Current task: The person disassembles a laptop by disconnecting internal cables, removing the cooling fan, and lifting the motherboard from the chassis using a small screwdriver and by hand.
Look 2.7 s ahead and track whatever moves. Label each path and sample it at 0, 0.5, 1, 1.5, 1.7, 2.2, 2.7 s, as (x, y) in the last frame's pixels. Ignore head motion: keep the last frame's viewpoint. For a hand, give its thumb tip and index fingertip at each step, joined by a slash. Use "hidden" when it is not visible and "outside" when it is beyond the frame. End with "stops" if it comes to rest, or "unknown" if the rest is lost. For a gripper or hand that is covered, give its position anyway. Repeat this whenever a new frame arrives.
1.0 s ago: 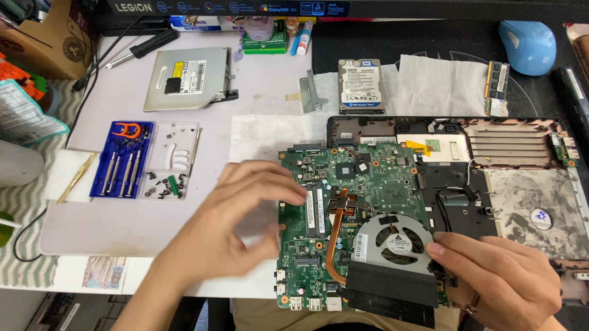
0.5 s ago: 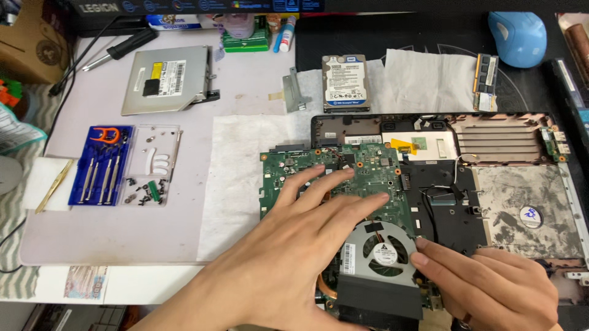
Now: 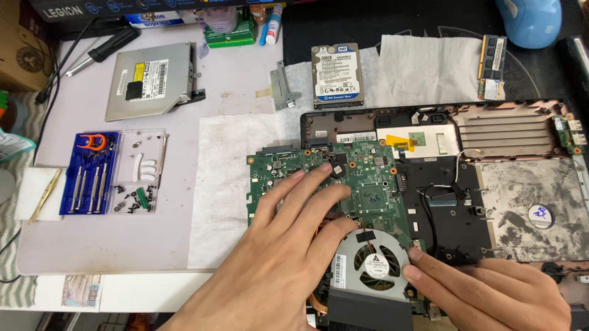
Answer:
cooling fan with copper heat pipe: (370, 274) (369, 267) (381, 267) (385, 290) (384, 292) (381, 298) (374, 299)
left hand: (362, 320)/(348, 227) outside/(353, 226) outside/(352, 228) (356, 270)/(349, 247) (335, 265)/(349, 251) (344, 298)/(344, 255) (325, 277)/(337, 254)
right hand: outside/(408, 270) (431, 292)/(423, 249) (419, 254)/(407, 228) (420, 241)/(408, 221) (404, 230)/(393, 222) (392, 213)/(368, 219) (371, 229)/(363, 216)

